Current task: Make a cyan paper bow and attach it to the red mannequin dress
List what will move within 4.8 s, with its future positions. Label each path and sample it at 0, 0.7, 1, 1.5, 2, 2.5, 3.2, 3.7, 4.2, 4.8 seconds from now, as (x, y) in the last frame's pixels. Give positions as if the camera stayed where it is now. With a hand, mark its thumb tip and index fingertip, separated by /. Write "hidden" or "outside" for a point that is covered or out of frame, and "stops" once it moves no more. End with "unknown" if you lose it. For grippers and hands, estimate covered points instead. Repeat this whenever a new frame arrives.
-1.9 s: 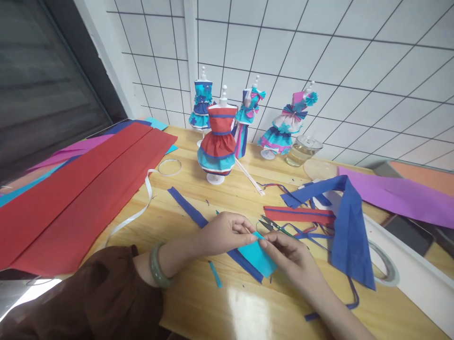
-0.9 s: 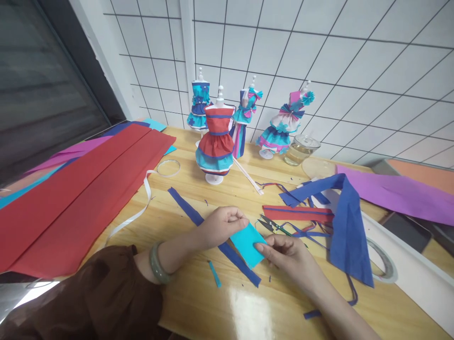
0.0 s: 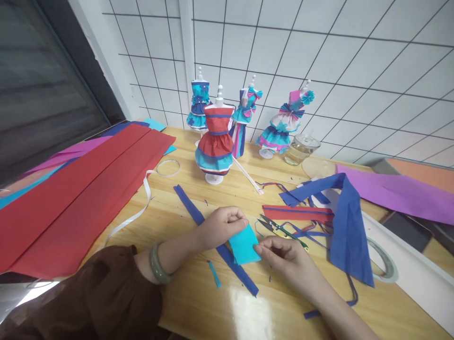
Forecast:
folded cyan paper piece: (245, 246) (244, 240) (249, 256) (254, 240) (251, 237) (237, 210) (234, 207) (234, 205) (232, 200) (235, 203)
small thread snips: (281, 230) (281, 230) (281, 230) (281, 230) (281, 230) (275, 227) (271, 227) (268, 228) (267, 228) (272, 228)
left hand: (252, 223)/(245, 229) (251, 223)/(248, 227) (256, 231)/(255, 234) (257, 231)/(253, 227) (254, 224)/(250, 228) (235, 202)/(235, 203) (231, 200)/(233, 198) (229, 199)/(231, 198) (226, 196)/(230, 194) (230, 198)/(236, 197)
right hand: (256, 247)/(262, 262) (260, 249)/(263, 257) (254, 246)/(260, 264) (260, 239)/(264, 255) (257, 241)/(257, 249) (281, 235)/(278, 230) (273, 233)/(270, 228) (268, 238)/(268, 227) (268, 238)/(267, 226) (273, 237)/(273, 224)

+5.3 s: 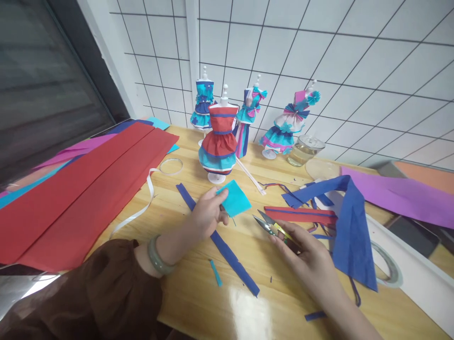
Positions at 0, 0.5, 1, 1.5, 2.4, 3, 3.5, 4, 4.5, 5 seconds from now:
folded cyan paper piece: (235, 199) (236, 202) (237, 202) (239, 204) (241, 206) (242, 206) (242, 206) (242, 206) (239, 203) (238, 203)
small thread snips: (275, 230) (274, 227) (273, 227) (272, 226) (269, 226) (268, 225) (266, 224) (266, 225) (269, 221) (271, 221)
left hand: (231, 193)/(232, 193) (230, 196)/(234, 195) (231, 197)/(235, 196) (234, 200)/(236, 198) (236, 200)/(237, 201) (237, 200)/(238, 202) (236, 200)/(237, 202) (236, 199)/(237, 201) (234, 199)/(235, 198) (232, 198)/(234, 198)
right hand: (275, 238)/(274, 225) (272, 237)/(273, 224) (270, 237)/(271, 225) (270, 237)/(270, 224) (268, 237)/(269, 221) (271, 239)/(269, 219) (271, 239)/(266, 219) (272, 239)/(266, 221) (274, 239)/(271, 219) (275, 237)/(272, 217)

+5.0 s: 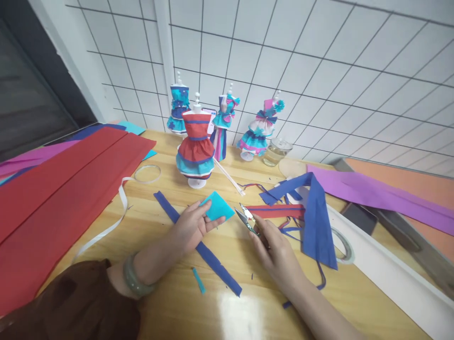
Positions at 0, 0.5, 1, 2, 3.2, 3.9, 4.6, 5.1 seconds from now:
folded cyan paper piece: (218, 207) (218, 209) (217, 211) (217, 212) (214, 210) (215, 210) (225, 219) (226, 221)
left hand: (212, 203)/(214, 202) (213, 205)/(214, 205) (212, 203)/(214, 202) (211, 204)/(215, 204) (210, 203)/(211, 201) (211, 202)/(213, 202) (223, 209)/(222, 213) (224, 211)/(224, 214)

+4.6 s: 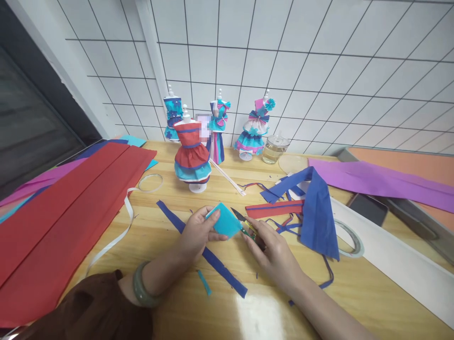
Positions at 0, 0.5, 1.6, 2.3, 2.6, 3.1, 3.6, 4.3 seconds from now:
folded cyan paper piece: (225, 221) (227, 223) (230, 228) (229, 227) (231, 230) (231, 230) stops
left hand: (222, 211)/(222, 215) (223, 213)/(224, 216) (226, 216)/(228, 220) (225, 216)/(228, 219) (228, 219)/(231, 220) (228, 219)/(232, 219) (228, 219)/(233, 220) (230, 221)/(236, 221)

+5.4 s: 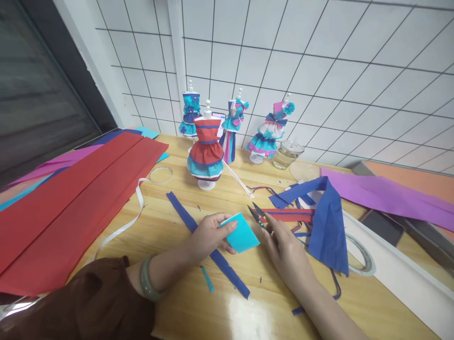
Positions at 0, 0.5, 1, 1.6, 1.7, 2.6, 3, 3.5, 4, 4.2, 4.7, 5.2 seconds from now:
folded cyan paper piece: (241, 233) (244, 244) (249, 257) (249, 249) (247, 249) (248, 261) (245, 254) (245, 247) (245, 248) stops
left hand: (240, 223)/(242, 224) (245, 234)/(244, 237) (246, 237)/(245, 248) (244, 229)/(242, 241) (244, 231)/(243, 242) (246, 237)/(244, 245) (241, 229)/(242, 239) (241, 227)/(242, 235) (246, 239)/(246, 238) (246, 239)/(248, 236) (247, 239)/(245, 239) (246, 239)/(241, 241)
right hand: (264, 232)/(262, 215) (265, 233)/(259, 223) (259, 237)/(255, 243) (281, 241)/(283, 244) (282, 246)/(284, 248) (269, 268)/(267, 271) (258, 257)/(257, 265) (257, 248)/(253, 253) (256, 249)/(253, 254) (257, 243)/(256, 243) (251, 244)/(251, 253) (250, 244)/(251, 252)

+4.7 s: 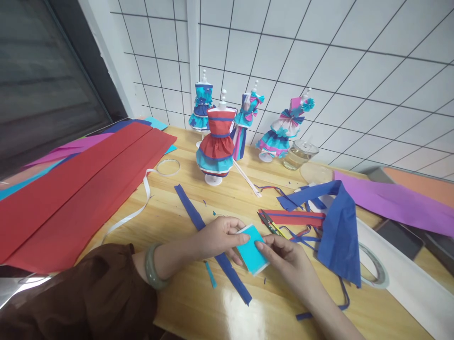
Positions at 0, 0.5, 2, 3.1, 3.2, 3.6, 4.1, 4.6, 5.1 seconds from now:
left hand: (255, 239)/(252, 238) (253, 238)/(247, 240) (254, 242)/(254, 243) (258, 249)/(253, 250) (258, 248)/(251, 250) (257, 245)/(250, 245) (253, 242)/(250, 236) (252, 236)/(244, 235) (256, 250)/(249, 242)
right hand: (258, 244)/(257, 253) (257, 244)/(257, 252) (258, 242)/(257, 251) (258, 243)/(253, 249) (257, 243)/(252, 249) (257, 245)/(251, 249) (256, 248)/(251, 251) (262, 242)/(261, 245) (264, 241)/(267, 248)

